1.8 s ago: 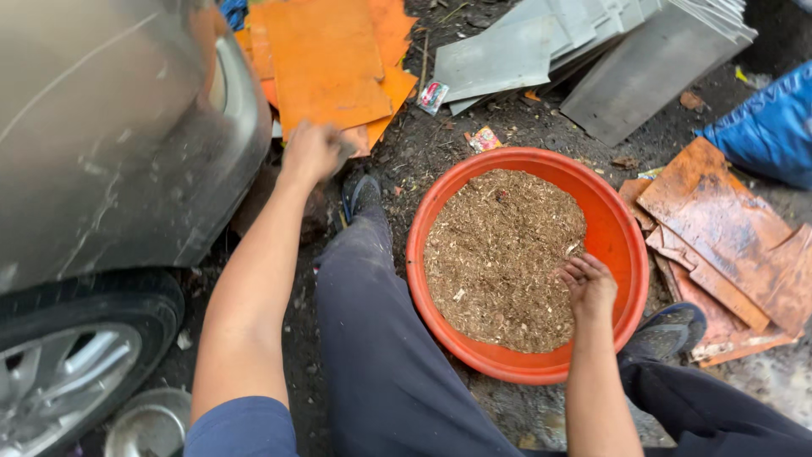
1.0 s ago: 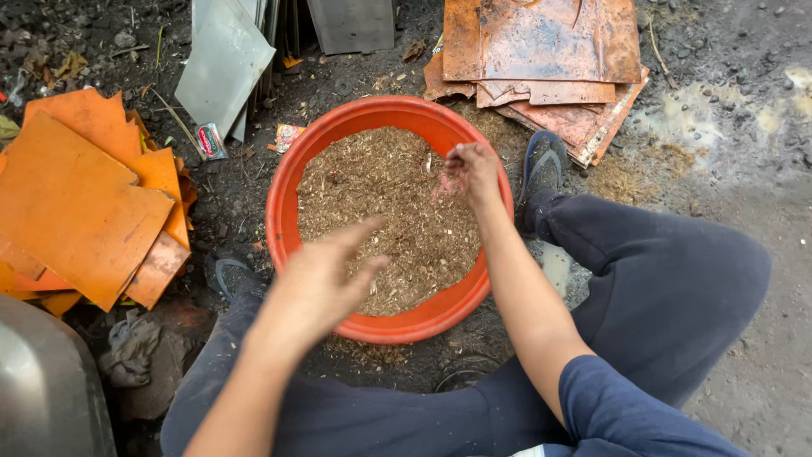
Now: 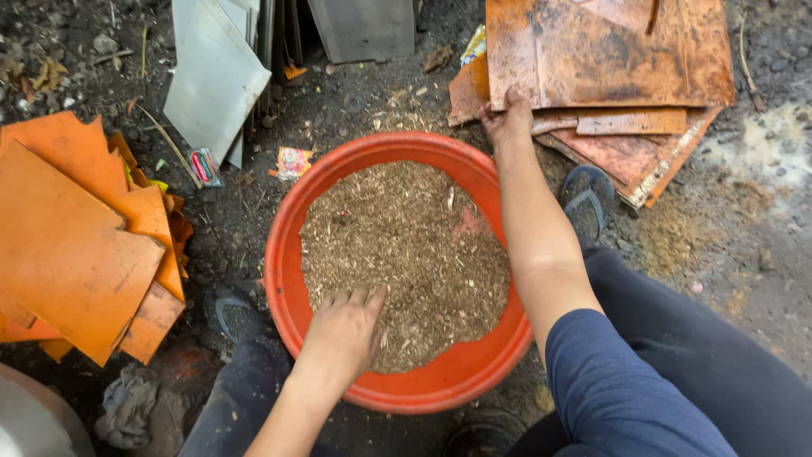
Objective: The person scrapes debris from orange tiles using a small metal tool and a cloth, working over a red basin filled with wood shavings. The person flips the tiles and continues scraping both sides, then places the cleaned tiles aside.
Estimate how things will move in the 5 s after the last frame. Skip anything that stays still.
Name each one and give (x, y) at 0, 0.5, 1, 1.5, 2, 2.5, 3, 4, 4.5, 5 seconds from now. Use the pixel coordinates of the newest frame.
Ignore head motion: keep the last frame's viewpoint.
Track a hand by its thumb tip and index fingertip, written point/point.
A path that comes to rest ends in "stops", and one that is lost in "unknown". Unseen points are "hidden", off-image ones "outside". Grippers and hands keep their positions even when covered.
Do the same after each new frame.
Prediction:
notched orange tile with dark stains: (603, 61) (522, 120) (303, 279) (285, 315) (265, 316) (276, 326) (279, 319) (278, 326) (274, 320) (282, 317)
handful of wood shavings: hidden hidden hidden hidden hidden (439, 273) (443, 260) (404, 216) (407, 208) (417, 209)
left hand: (379, 330)/(380, 283) (347, 246)/(332, 218) (139, 343)/(148, 347) (174, 347)/(178, 352) (121, 356)/(105, 333) (111, 391)/(88, 359) (125, 381)/(99, 354) (123, 363)/(100, 330) (132, 365)/(102, 335) (129, 354)/(101, 323)
right hand: (513, 87)/(504, 87) (465, 208)/(464, 189) outside outside (428, 320)/(434, 274) (436, 275)/(428, 256) (428, 268)/(439, 235) (397, 225)/(412, 175) (397, 223)/(412, 191) (411, 227)/(423, 190)

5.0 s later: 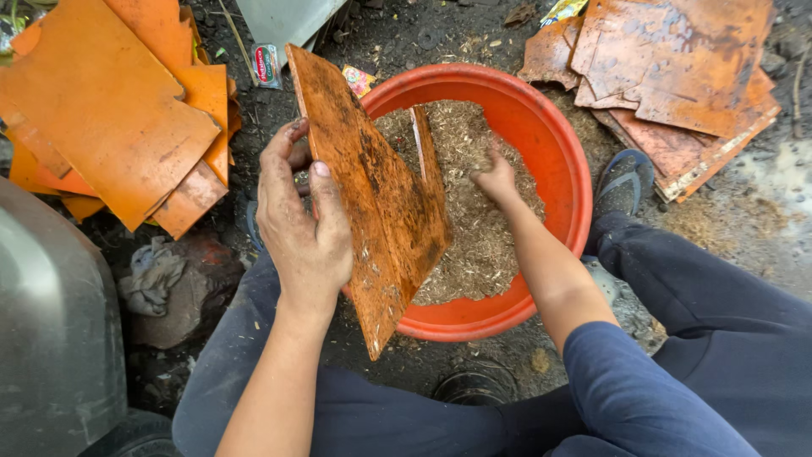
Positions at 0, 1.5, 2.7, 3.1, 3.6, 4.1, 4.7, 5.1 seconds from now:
notched orange tile with dark stains: (374, 207) (353, 237) (360, 220) (368, 221) (366, 220) (376, 225) (376, 219) (358, 237)
handful of wood shavings: (480, 160) (392, 203) (371, 211) (413, 222) (410, 224) (422, 240) (429, 222) (399, 198)
left hand: (315, 162)/(298, 121) (288, 186)/(271, 150) (310, 181)/(290, 142) (302, 177)/(277, 143) (305, 164)/(291, 135) (315, 171)/(306, 150) (305, 180)/(303, 162) (300, 189)/(303, 180)
right hand: (470, 175)/(489, 144) (393, 208)/(403, 175) (377, 229)/(380, 195) (408, 224)/(428, 200) (402, 226)/(420, 199) (414, 237)/(432, 214) (430, 215)/(453, 203) (396, 197)/(405, 179)

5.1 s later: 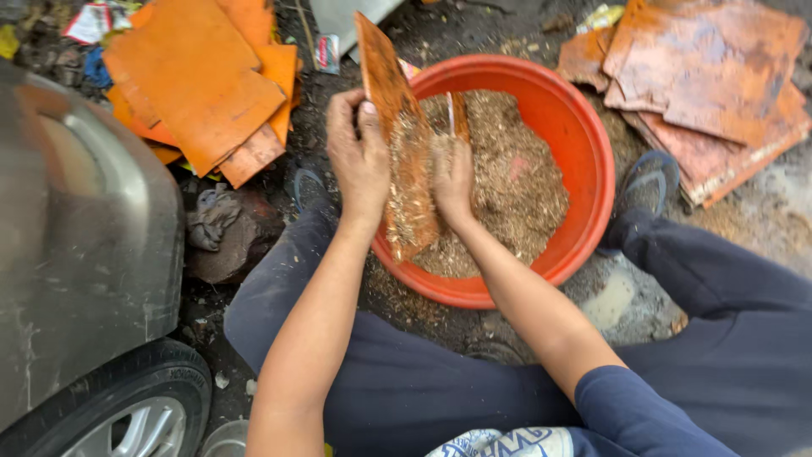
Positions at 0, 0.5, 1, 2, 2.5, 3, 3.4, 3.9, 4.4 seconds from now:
notched orange tile with dark stains: (406, 150) (393, 151) (401, 150) (423, 155) (419, 155) (404, 135) (408, 145) (409, 129) (402, 146)
handful of wood shavings: (439, 150) (412, 82) (404, 44) outside (407, 28) (431, 139) (448, 160) (440, 120) (404, 69)
left hand: (365, 100)/(367, 98) (365, 105)/(370, 95) (373, 101)/(378, 91) (394, 101)/(383, 85) (392, 101)/(389, 97) (377, 98)/(376, 97) (368, 98)/(371, 94) (376, 86)/(358, 70) (377, 90)/(382, 93)
right hand: (436, 146)/(445, 136) (407, 79)/(411, 65) (402, 52)/(408, 31) (407, 5)/outside (408, 44)/(424, 10) (426, 148)/(428, 126) (441, 149)/(448, 135) (430, 121)/(445, 102) (400, 80)/(400, 62)

